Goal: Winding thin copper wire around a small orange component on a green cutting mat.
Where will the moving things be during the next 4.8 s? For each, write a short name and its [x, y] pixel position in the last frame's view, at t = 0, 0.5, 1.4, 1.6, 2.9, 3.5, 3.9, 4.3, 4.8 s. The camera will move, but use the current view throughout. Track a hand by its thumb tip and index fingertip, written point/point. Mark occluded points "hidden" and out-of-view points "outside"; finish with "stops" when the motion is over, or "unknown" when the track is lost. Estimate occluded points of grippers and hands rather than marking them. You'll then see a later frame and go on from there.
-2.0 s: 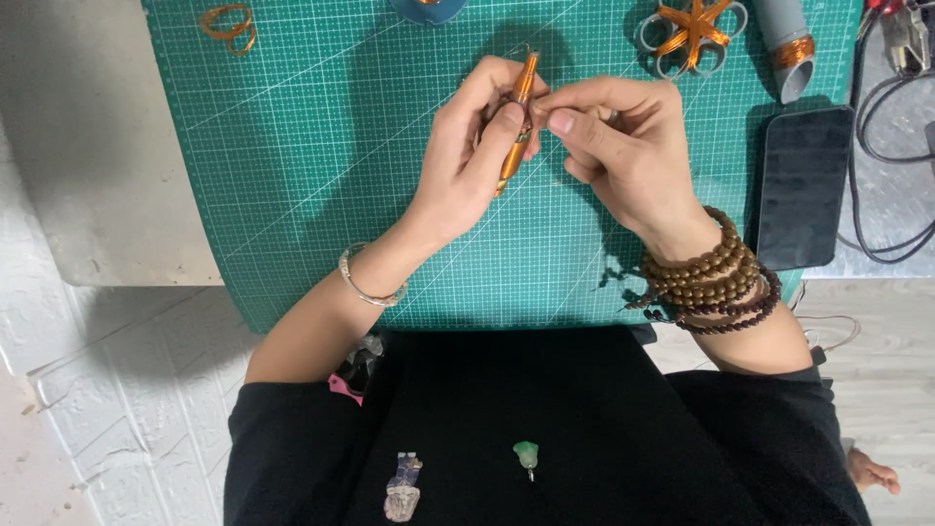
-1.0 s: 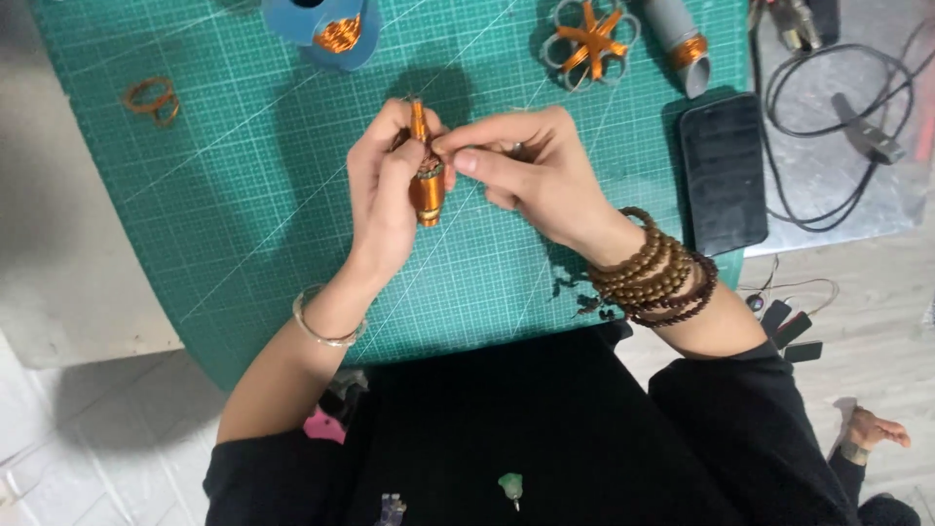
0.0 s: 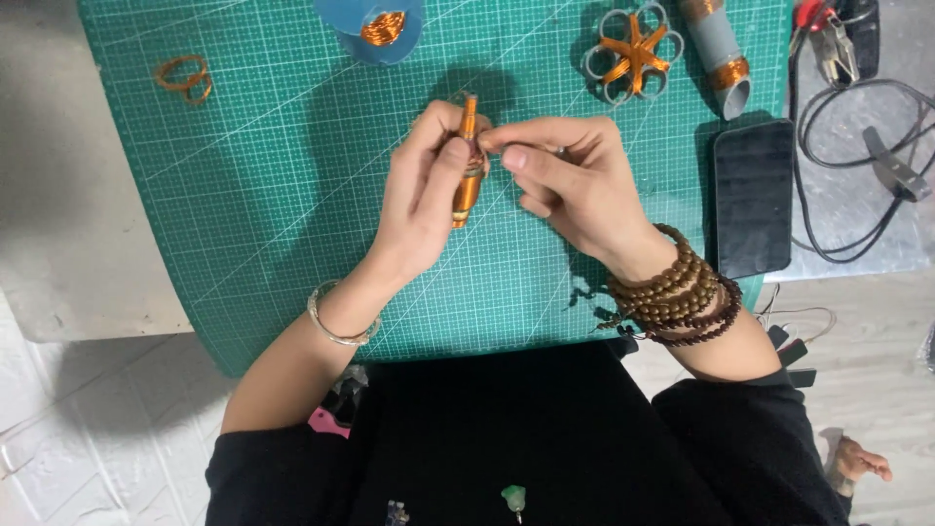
small orange wire-wound component: [469, 162] [475, 157] [462, 145] [455, 147] [463, 148] [466, 142] [462, 145] [465, 134] [470, 139]
left hand: [457, 138]/[485, 142] [480, 150]/[489, 142] [464, 143]/[481, 161] [461, 144]/[474, 170] [482, 153]/[480, 148] [464, 148]/[491, 145] [473, 153]/[485, 141] [465, 144]/[485, 133] [469, 145]/[496, 121]

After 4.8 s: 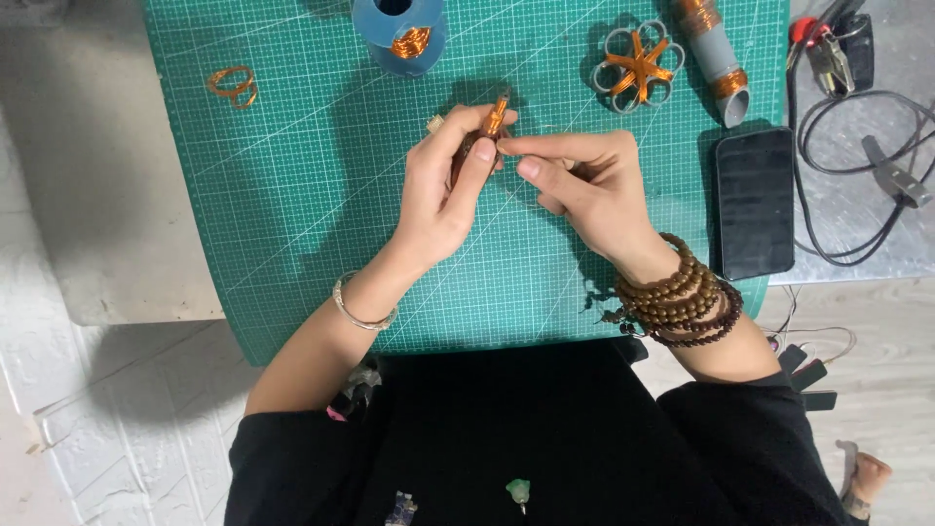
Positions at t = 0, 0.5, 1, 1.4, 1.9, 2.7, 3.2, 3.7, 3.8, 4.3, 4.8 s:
small orange wire-wound component: [486, 134] [479, 141] [470, 143] [486, 135] [492, 135] [479, 159] [486, 149] [487, 147] [487, 143] [474, 162] [476, 137]
left hand: [486, 140]/[510, 119] [484, 144]/[499, 126] [478, 146]/[496, 158] [479, 136]/[507, 137] [484, 145]/[514, 107] [475, 140]/[500, 150] [484, 145]/[504, 144] [479, 144]/[512, 136] [485, 148]/[511, 134] [473, 150]/[486, 169] [487, 138]/[494, 162]

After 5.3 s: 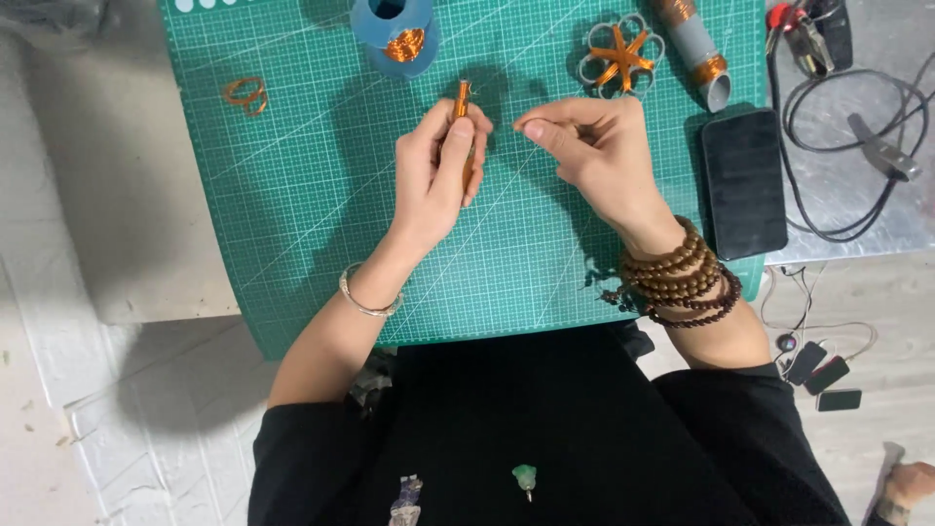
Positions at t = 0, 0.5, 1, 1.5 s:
small orange wire-wound component: [463, 137] [334, 122] [507, 67] outside
left hand: [466, 118]/[484, 135] [327, 111]/[351, 101] [525, 68]/[518, 70] outside
right hand: [528, 122]/[517, 125] [629, 40]/[615, 53] [622, 194]/[660, 115] [668, 227]/[696, 182]

